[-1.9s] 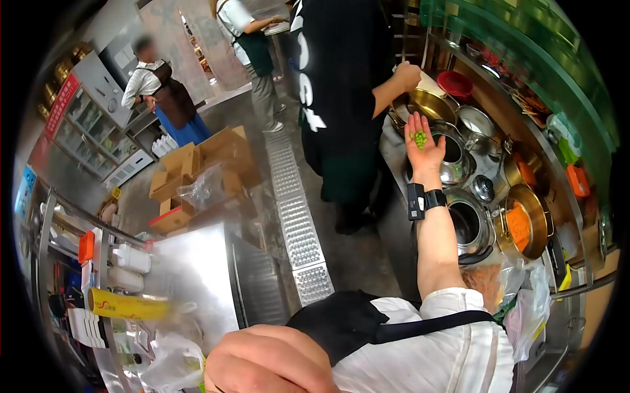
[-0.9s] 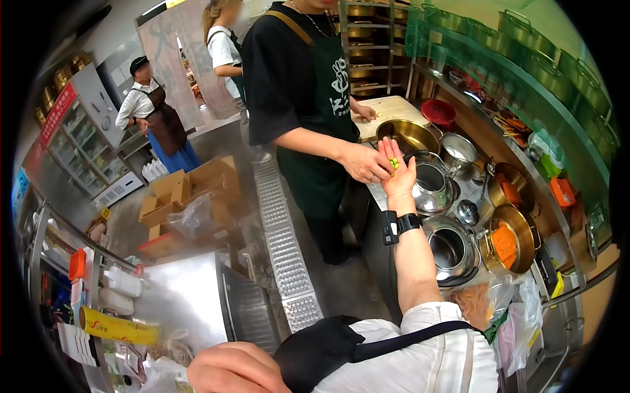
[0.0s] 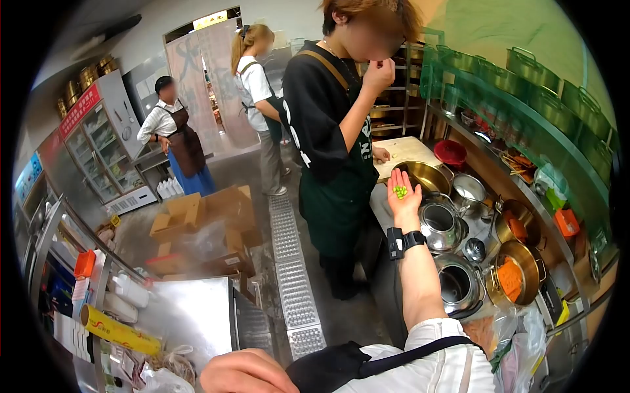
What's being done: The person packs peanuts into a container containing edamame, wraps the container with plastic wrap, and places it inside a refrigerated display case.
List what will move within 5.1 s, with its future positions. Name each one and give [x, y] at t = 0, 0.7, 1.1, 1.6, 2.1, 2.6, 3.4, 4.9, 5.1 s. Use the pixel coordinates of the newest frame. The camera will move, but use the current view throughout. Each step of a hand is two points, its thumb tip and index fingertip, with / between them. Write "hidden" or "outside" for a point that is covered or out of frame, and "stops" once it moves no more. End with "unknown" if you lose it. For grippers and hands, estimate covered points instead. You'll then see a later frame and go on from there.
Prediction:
handful of shelled green beans: [401, 192] [396, 218] [393, 233] [391, 323] outside outside [405, 388] hidden hidden
left hand: outside outside outside outside/[223, 390] [349, 381]/[351, 381] [389, 368]/[391, 365] outside unknown
right hand: [421, 184]/[403, 171] [423, 186]/[406, 175] [408, 222]/[394, 213] [397, 304]/[388, 309] [434, 385]/[427, 389] outside [400, 381]/[395, 384] unknown

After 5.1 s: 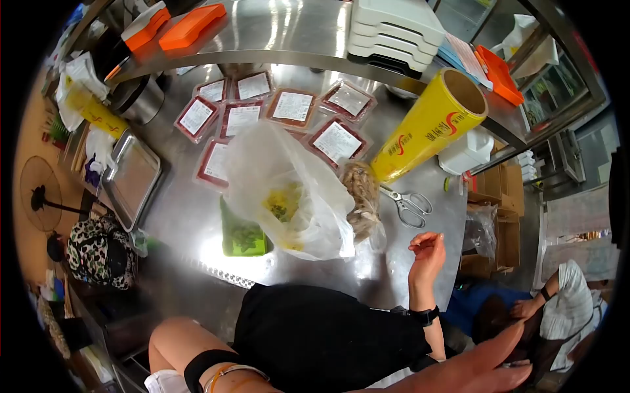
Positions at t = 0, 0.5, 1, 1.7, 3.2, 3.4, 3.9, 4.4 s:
white plastic bag with yellow print: [287, 193] [289, 194] [335, 178] [384, 222] [444, 182] stops
clear bag of peanuts: [362, 201] [362, 201] [362, 201] [362, 201] [350, 210] [343, 211] stops
green container of edamame: [244, 234] [244, 234] [244, 234] [244, 234] [251, 216] [251, 208] stops
left hand: outside/[504, 327] [185, 139]/[190, 115] [228, 168]/[229, 135] [273, 206]/[283, 184] [238, 239]/[236, 191] [291, 220]/[297, 209] [328, 235]/[334, 219] [326, 229]/[329, 220]
right hand: [443, 235]/[424, 238] [334, 228]/[330, 178] [341, 171]/[347, 159] [387, 233]/[399, 213] [360, 241]/[361, 229] [344, 245]/[346, 232] [339, 251]/[346, 241] [331, 237]/[334, 230]

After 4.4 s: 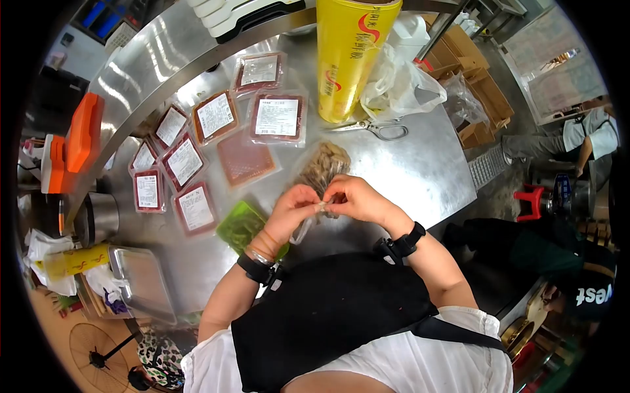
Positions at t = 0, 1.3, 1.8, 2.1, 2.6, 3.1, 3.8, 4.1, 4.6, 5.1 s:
clear bag of peanuts: [324, 171] [316, 180] [315, 182] [335, 170] [357, 176] [345, 171] [352, 178] [338, 170] stops
handful of peanuts: hidden hidden hidden hidden hidden hidden hidden [367, 155] [399, 136] [386, 171]
left hand: [319, 206]/[318, 196] [312, 225]/[313, 211] [312, 214]/[316, 203] [289, 190]/[285, 185] [342, 185]/[339, 167] [293, 188]/[300, 178] [301, 197]/[310, 188] [253, 222]/[245, 200] [262, 254]/[229, 219] [264, 244]/[230, 211]
right hand: [329, 210]/[327, 202] [332, 185]/[335, 193] [355, 192]/[349, 181] [392, 166]/[391, 161] [401, 181]/[399, 177] [337, 191]/[331, 184] [358, 163]/[349, 144] [366, 172]/[355, 160] [380, 152]/[371, 127] [366, 194]/[360, 163]

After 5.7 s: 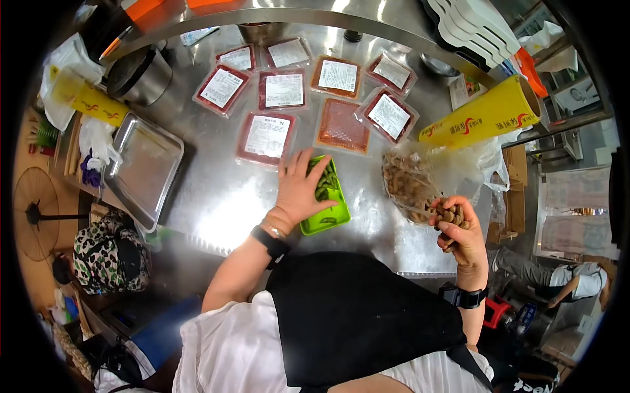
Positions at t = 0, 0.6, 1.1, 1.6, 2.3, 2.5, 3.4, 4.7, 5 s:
clear bag of peanuts: [417, 183] [417, 183] [417, 183] [417, 183] [425, 194] [425, 193] [418, 192] [417, 186] [417, 186]
handful of peanuts: [450, 220] [330, 205] [318, 213] [331, 209] [320, 211] [320, 211] [320, 211] hidden hidden
left hand: [328, 201]/[326, 157] [304, 208]/[310, 165] [296, 228]/[298, 196] [331, 221]/[338, 206] [432, 189]/[441, 175] [424, 191]/[435, 176] [377, 207]/[377, 193] [305, 224]/[303, 199] [301, 220]/[302, 214]
right hand: [441, 227]/[447, 205] [323, 216]/[314, 206] [327, 224]/[310, 205] [479, 223]/[477, 221] [427, 192]/[424, 180] [407, 198]/[407, 177] [432, 181]/[429, 170] [339, 216]/[332, 193] [340, 215]/[336, 203]

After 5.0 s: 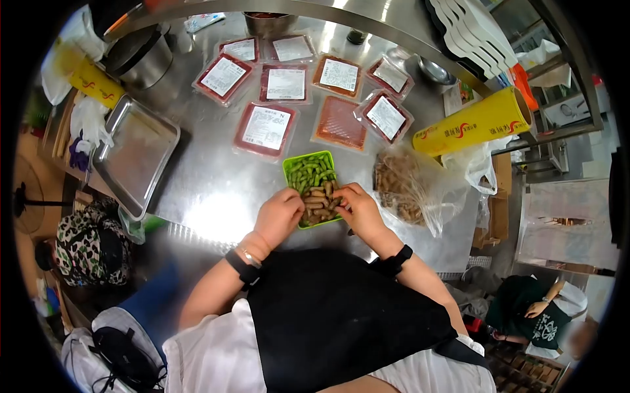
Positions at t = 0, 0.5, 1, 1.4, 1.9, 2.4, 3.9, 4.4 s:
left hand: [301, 213]/[302, 206] [300, 219]/[303, 203] [299, 216]/[299, 197] [316, 223]/[324, 205] [305, 165]/[311, 159] [301, 160]/[307, 142] [267, 196]/[271, 190] [274, 203]/[278, 196]
right hand: [339, 209]/[336, 198] [359, 232]/[357, 224] [335, 212]/[332, 202] [345, 212]/[346, 204] [339, 192]/[342, 183] [337, 183]/[342, 177] [412, 198]/[410, 195] [409, 199]/[410, 198]

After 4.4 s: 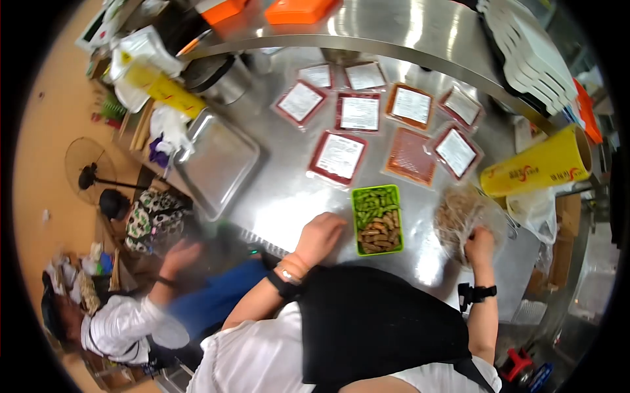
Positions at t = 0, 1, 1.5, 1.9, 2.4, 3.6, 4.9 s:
large yellow plastic wrap roll: [537, 164] [537, 164] [537, 164] [537, 164] [537, 164] [536, 167] [362, 262]
left hand: [338, 229]/[342, 223] [346, 222]/[349, 214] [361, 235]/[361, 226] [377, 229]/[382, 192] [377, 250]/[393, 217] [344, 218]/[345, 200] [313, 226]/[316, 219]
right hand: [470, 238]/[472, 237] [364, 230]/[362, 223] [400, 245]/[402, 240] [407, 235]/[408, 229] [387, 242]/[389, 234] [563, 165]/[578, 157] [429, 278]/[419, 281]

